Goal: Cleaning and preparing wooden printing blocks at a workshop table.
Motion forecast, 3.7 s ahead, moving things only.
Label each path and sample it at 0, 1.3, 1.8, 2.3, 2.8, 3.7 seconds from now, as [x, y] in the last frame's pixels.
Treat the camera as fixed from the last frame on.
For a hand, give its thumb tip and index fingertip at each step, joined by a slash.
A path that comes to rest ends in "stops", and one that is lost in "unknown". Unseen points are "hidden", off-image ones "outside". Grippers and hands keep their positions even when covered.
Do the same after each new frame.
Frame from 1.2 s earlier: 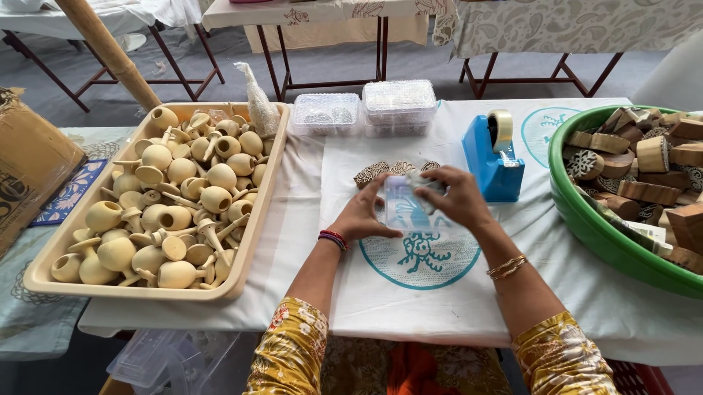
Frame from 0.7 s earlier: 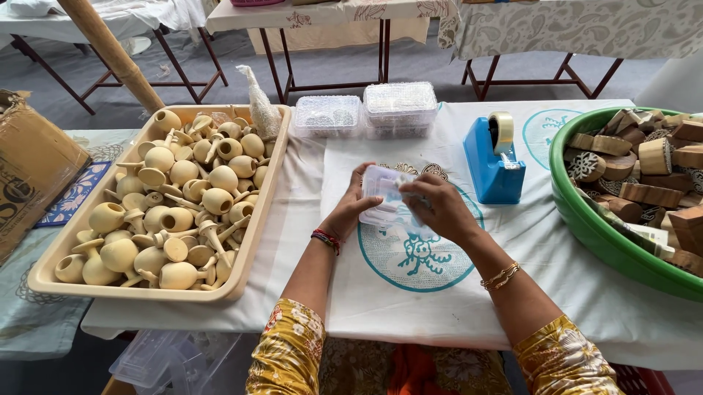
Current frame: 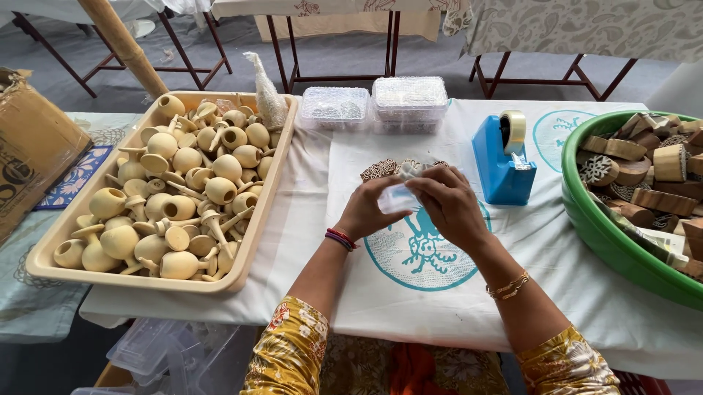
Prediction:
crumpled grey-white wiping cloth: [410, 172] [397, 187] [431, 176] [427, 180] [423, 182] [399, 196]
right hand: [417, 188]/[413, 180] [407, 207]/[399, 200] [435, 193]/[431, 188] [429, 204]/[425, 193] [424, 205]/[421, 193] [404, 216]/[399, 207]

